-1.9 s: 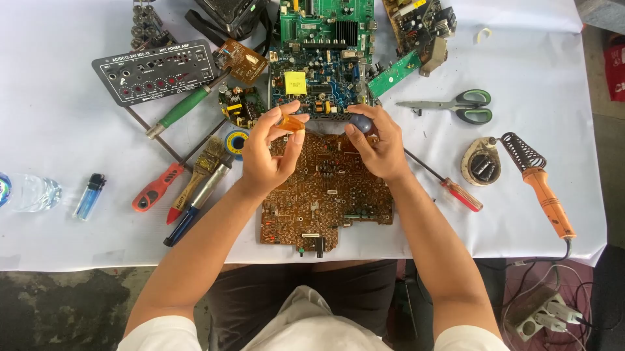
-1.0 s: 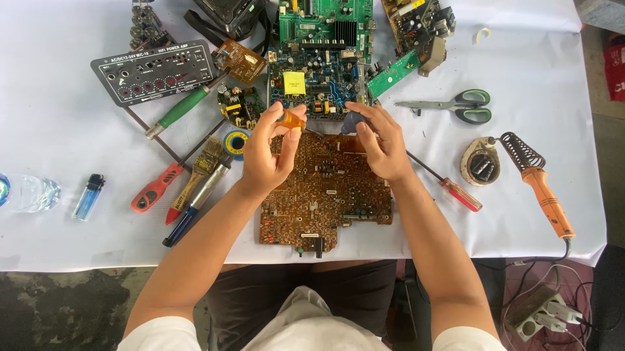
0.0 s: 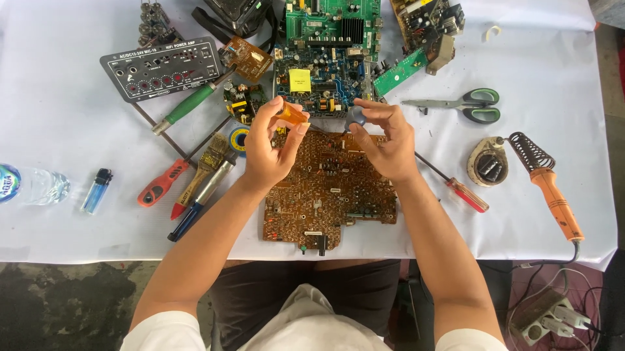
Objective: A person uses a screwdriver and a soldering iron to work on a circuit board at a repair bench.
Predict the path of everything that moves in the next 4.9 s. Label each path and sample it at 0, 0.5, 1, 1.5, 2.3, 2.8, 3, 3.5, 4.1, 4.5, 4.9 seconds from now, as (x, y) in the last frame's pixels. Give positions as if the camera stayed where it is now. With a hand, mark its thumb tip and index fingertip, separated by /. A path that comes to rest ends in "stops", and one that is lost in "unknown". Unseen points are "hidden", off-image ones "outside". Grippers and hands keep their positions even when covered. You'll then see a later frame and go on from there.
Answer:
orange-handled screwdriver: (292, 115) (293, 116) (293, 116) (294, 116) (297, 116) (300, 121) (297, 126) (298, 128) stops
left hand: (302, 125)/(281, 98) (303, 125)/(284, 98) (302, 126)/(282, 99) (302, 127)/(282, 100) (296, 130)/(283, 99) (303, 131)/(287, 106) (304, 135)/(280, 116) (308, 137)/(290, 120) (307, 133)/(295, 117) stops
right hand: (356, 128)/(364, 113) (356, 128)/(354, 110) (358, 128)/(361, 111) (359, 125)/(357, 107) (359, 125)/(354, 105) (358, 125)/(358, 105) stops

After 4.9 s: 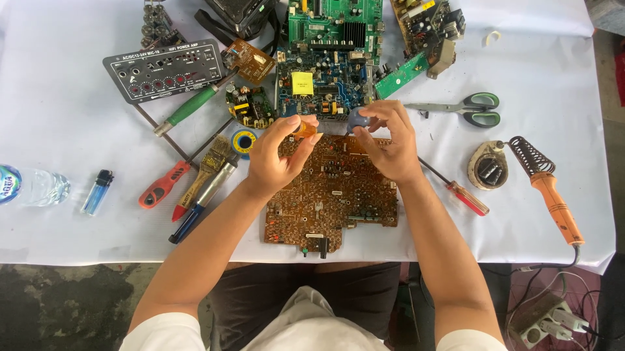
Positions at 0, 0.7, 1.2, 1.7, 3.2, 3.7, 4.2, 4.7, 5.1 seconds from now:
left hand: (314, 138)/(301, 117) (314, 139)/(303, 120) (314, 136)/(297, 113) (311, 134)/(299, 108) (313, 136)/(310, 113) (314, 130)/(308, 108) (317, 131)/(311, 107) (322, 127)/(314, 105) (330, 135)/(312, 106)

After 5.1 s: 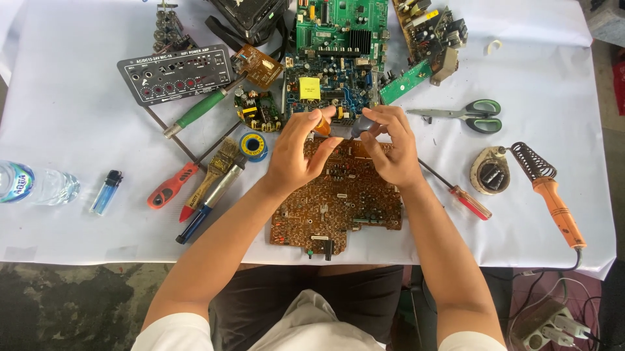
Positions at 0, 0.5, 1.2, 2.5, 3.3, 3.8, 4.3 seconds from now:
orange-handled screwdriver: (322, 127) (328, 131) (317, 133) (303, 140) (301, 137) (302, 140) (314, 149)
left hand: (339, 139)/(324, 110) (336, 139)/(333, 116) (327, 141)/(329, 125) (311, 145)/(302, 119) (303, 143)/(302, 120) (311, 146)/(305, 125) (323, 156)/(321, 137)

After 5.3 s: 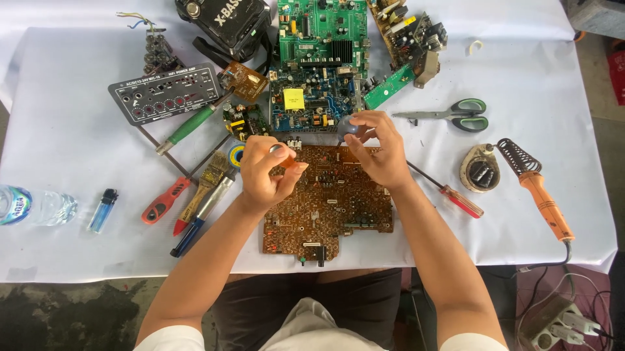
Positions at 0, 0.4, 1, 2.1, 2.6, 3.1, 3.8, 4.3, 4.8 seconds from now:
left hand: (299, 164)/(288, 149) (284, 163)/(283, 140) (288, 161)/(284, 143) (282, 162)/(277, 140) (289, 162)/(289, 145) (294, 161)/(287, 142) (289, 162)/(287, 143) (289, 163)/(292, 144) (296, 162)/(294, 145)

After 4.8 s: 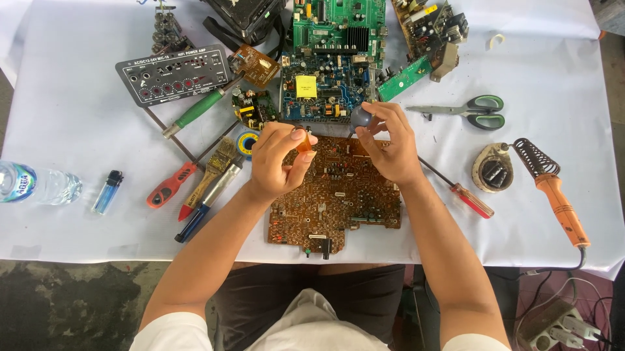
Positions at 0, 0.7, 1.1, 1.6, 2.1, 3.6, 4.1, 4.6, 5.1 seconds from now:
left hand: (308, 153)/(308, 134) (310, 152)/(308, 134) (310, 153)/(308, 134) (306, 152)/(309, 136) (294, 159)/(302, 138) (307, 158)/(305, 141) (313, 159)/(300, 141) stops

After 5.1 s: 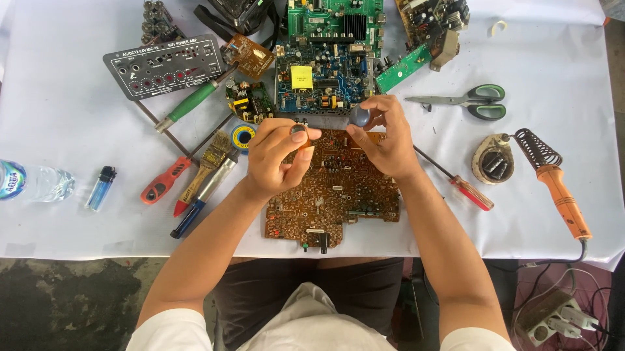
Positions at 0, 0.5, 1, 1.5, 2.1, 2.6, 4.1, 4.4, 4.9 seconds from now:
blue-handled screwdriver: (358, 117) (360, 116) (362, 116) (360, 115) (357, 112) (358, 114) (368, 122) (368, 134) (366, 138)
left hand: (307, 149)/(310, 135) (304, 147)/(303, 128) (301, 148)/(302, 130) (310, 150)/(296, 131) (309, 150)/(299, 133) (308, 148)/(296, 131) (304, 147)/(305, 131) (307, 143)/(298, 131) (306, 148)/(300, 125)
right hand: (351, 125)/(366, 104) (356, 123)/(363, 101) (358, 120)/(360, 101) (360, 123)/(362, 98) (355, 122)/(356, 98) (351, 125)/(361, 99) (364, 128)/(363, 105) (368, 145)/(360, 122) (367, 149)/(358, 128)

